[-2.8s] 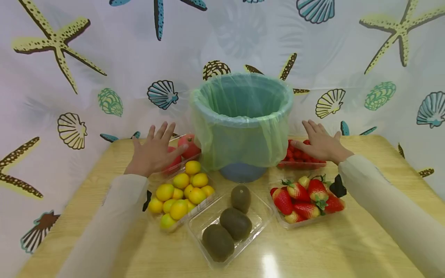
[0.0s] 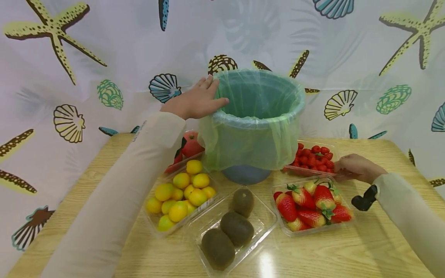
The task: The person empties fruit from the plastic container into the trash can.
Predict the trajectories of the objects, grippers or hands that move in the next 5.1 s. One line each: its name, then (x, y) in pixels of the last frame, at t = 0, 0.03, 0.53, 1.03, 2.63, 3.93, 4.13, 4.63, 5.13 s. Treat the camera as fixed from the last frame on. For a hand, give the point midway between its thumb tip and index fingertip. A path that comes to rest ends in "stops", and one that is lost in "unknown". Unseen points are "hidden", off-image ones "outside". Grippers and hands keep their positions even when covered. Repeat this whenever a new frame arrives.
clear plastic raspberry container: (311, 160) (311, 160) (312, 160) (314, 160) hidden (347, 130) (351, 122) (357, 94) (338, 83)

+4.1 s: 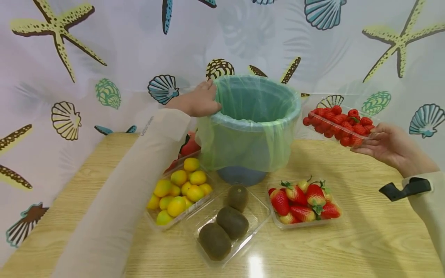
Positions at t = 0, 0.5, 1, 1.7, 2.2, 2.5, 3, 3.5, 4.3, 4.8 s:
clear plastic raspberry container: (339, 125) (344, 99) (327, 88) (284, 89) (272, 93) (264, 96) (257, 101) (255, 105) stops
right hand: (338, 129) (343, 104) (330, 94) (293, 86) (281, 84) (269, 86) (264, 94) (256, 95) (248, 100) (248, 98)

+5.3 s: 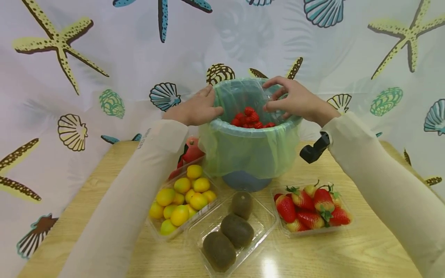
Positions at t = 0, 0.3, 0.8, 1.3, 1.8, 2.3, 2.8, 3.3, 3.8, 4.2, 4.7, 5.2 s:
clear plastic raspberry container: (252, 107) (252, 106) (252, 106) (253, 106) (256, 104) (258, 102) (273, 81) (297, 72) (330, 74) (339, 78) (351, 105) (336, 135)
right hand: (247, 101) (248, 101) (247, 104) (248, 103) (253, 99) (257, 96) (275, 78) (302, 70) (330, 74) (345, 81) (354, 103) (337, 140)

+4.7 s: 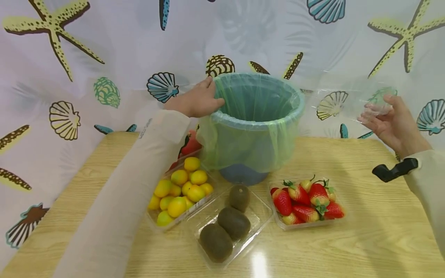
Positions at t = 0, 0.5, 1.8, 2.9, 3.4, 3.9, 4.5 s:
clear plastic raspberry container: (348, 103) (333, 132) (307, 157) stops
right hand: (352, 101) (333, 137) (307, 155) (307, 161) (307, 173) (307, 182) (310, 188)

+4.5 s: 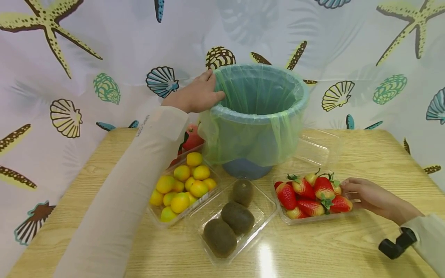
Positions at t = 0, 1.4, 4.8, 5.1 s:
clear plastic strawberry container: (313, 198) (319, 194) (357, 137) (364, 118)
right hand: (314, 182) (323, 176) (357, 129) (363, 118)

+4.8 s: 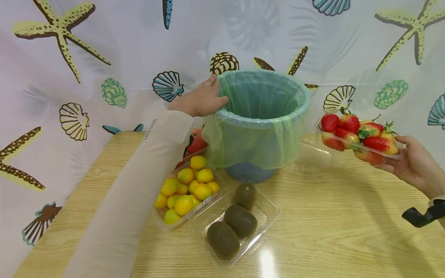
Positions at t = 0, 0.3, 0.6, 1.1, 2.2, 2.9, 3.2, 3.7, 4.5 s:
clear plastic strawberry container: (359, 140) (365, 121) (362, 107) (355, 87) (298, 74) (272, 80) (264, 86) (261, 92) (261, 91)
right hand: (359, 132) (364, 121) (363, 110) (357, 91) (310, 75) (285, 73) (272, 73) (269, 81) (267, 82)

